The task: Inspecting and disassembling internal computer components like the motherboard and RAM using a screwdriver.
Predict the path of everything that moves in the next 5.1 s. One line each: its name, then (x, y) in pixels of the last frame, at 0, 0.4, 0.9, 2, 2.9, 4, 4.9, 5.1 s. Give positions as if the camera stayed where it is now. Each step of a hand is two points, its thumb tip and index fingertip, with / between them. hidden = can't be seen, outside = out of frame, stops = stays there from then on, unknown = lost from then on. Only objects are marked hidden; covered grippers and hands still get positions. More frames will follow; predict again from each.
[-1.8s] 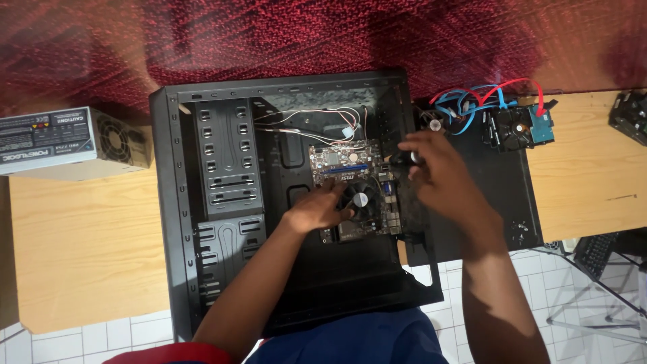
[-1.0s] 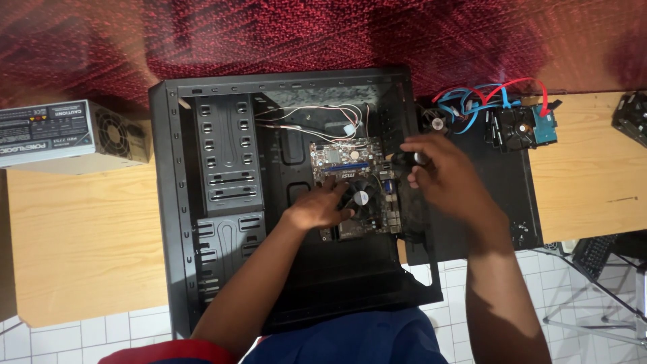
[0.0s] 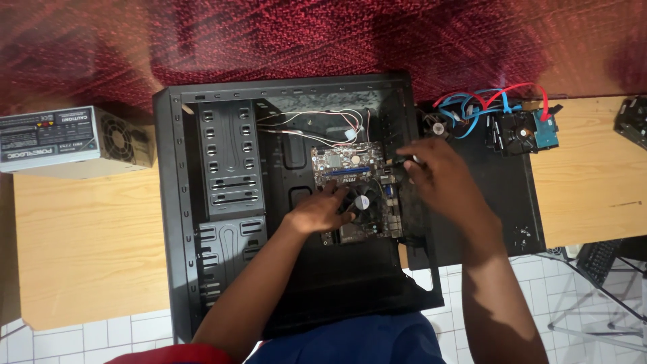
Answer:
right hand: (408, 164)/(399, 146) (405, 168)/(403, 143) (406, 167)/(400, 147) (402, 163)/(418, 141) (402, 153)/(410, 143) (397, 155)/(410, 148) (393, 165)/(406, 153) (405, 173)/(404, 152)

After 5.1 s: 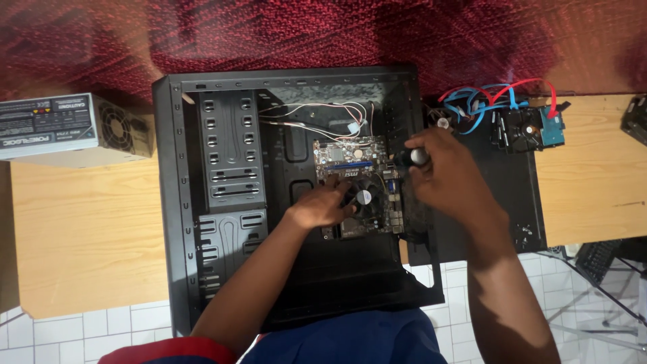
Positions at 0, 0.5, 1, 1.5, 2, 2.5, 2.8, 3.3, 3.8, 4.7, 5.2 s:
screwdriver with black and green handle: (406, 158) (411, 155) (410, 155) (412, 152) (404, 151) (403, 151) (405, 150) (462, 151) (513, 333) (536, 235) (548, 224)
right hand: (409, 167)/(410, 146) (408, 152)/(421, 140) (416, 160)/(405, 144) (406, 156)/(422, 137) (408, 162)/(399, 140) (401, 158)/(404, 141) (402, 154)/(411, 138) (469, 158)/(488, 146) (504, 335)/(512, 318) (522, 243)/(530, 242) (527, 230)/(530, 227)

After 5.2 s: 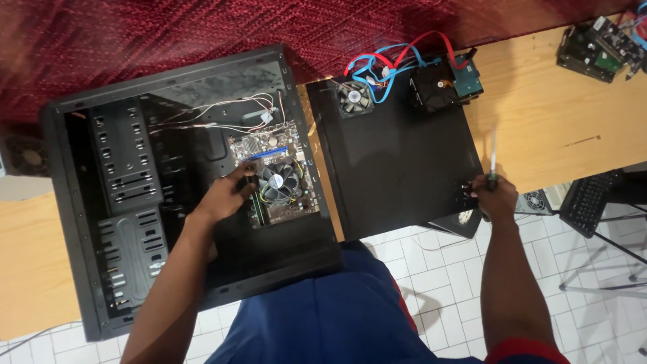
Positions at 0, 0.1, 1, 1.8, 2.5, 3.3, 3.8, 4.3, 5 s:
screwdriver with black and green handle: (492, 176) (500, 174) (497, 178) (381, 226) (351, 239) (484, 174) (482, 158) (379, 210) (333, 239)
small silver screw: hidden hidden hidden (319, 260) (302, 251) (428, 182) stops
left hand: (256, 184)/(257, 168) (255, 183)/(256, 168) (253, 184)/(254, 171) (296, 261)/(302, 263) (263, 266)/(264, 251) (150, 234)/(136, 217) (146, 234)/(132, 220) (147, 241)/(139, 232) (217, 291)/(229, 287)
right hand: (473, 186)/(477, 183) (477, 186)/(481, 182) (468, 181)/(479, 187) (335, 254)/(362, 249) (307, 254)/(334, 257) (470, 181)/(478, 184) (440, 164)/(461, 169) (344, 238)/(363, 236) (326, 268)/(325, 258)

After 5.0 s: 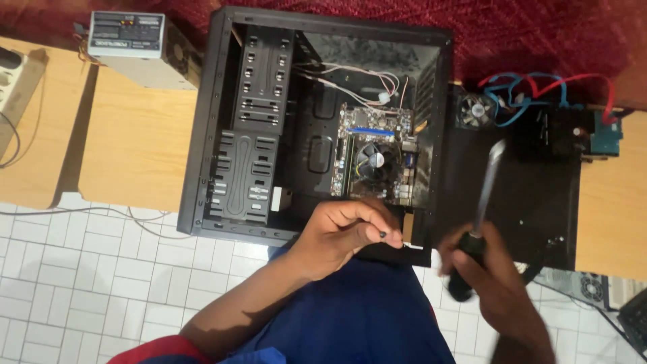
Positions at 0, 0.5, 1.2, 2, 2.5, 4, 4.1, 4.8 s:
screwdriver with black and green handle: (475, 233) (466, 260) (479, 259) (466, 262) (447, 272) (457, 216) (479, 210) (430, 200)
small dark screw: (383, 235) (386, 226) (395, 227) (397, 224) hidden hidden hidden hidden
left hand: (380, 232)/(389, 233) (381, 228)/(390, 225) (392, 226)/(397, 223) (390, 220)/(398, 221) (362, 221)/(373, 222) (330, 204)/(332, 182) (328, 193)/(328, 173) (351, 158)/(322, 133)
right hand: (460, 257)/(452, 248) (472, 283)/(472, 248) (481, 276)/(483, 240) (480, 289)/(486, 260) (506, 326)/(482, 281) (553, 228)/(518, 212) (585, 231)/(549, 208) (448, 212)/(468, 190)

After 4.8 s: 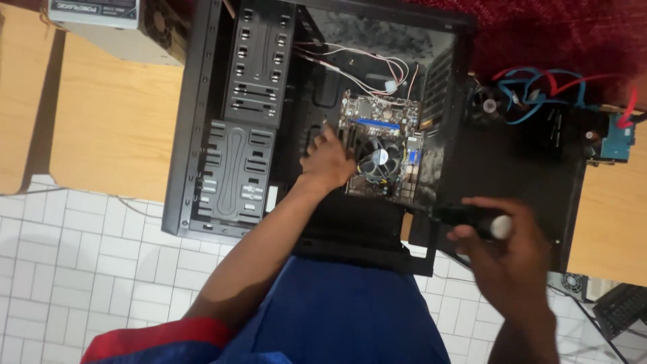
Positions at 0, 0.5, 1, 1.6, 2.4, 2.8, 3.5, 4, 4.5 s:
screwdriver with black and green handle: (440, 213) (420, 208) (424, 202) (424, 198) (419, 201) (416, 208) (419, 214) (427, 215) (430, 208)
left hand: (352, 154)/(322, 124) (358, 148)/(330, 135) (361, 152)/(329, 139) (361, 152)/(332, 140) (359, 150)/(331, 139) (361, 152)/(333, 141) (360, 152)/(336, 140) (353, 181)/(356, 130) (360, 176)/(356, 131)
right hand: (460, 228)/(482, 204) (427, 214)/(440, 197) (429, 203)/(451, 190) (429, 202)/(449, 188) (422, 207)/(440, 191) (428, 219)/(437, 202) (432, 219)/(430, 204) (415, 221)/(417, 206) (420, 214)/(426, 207)

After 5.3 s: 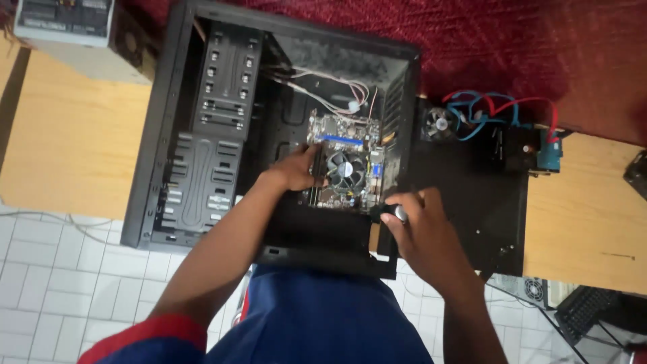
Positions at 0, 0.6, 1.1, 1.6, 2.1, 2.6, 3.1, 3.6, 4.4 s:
left hand: (329, 180)/(320, 141) (323, 180)/(322, 136) (318, 174)/(324, 136) (320, 175)/(327, 140) (323, 176)/(326, 143) (307, 171)/(324, 140) (301, 172)/(326, 144) (317, 170)/(325, 143) (322, 170)/(324, 144)
right hand: (387, 216)/(388, 201) (389, 227)/(389, 200) (401, 229)/(386, 202) (396, 218)/(391, 198) (380, 218)/(378, 201) (379, 220)/(391, 203) (381, 217)/(388, 200) (389, 201)/(394, 201) (377, 205)/(392, 191)

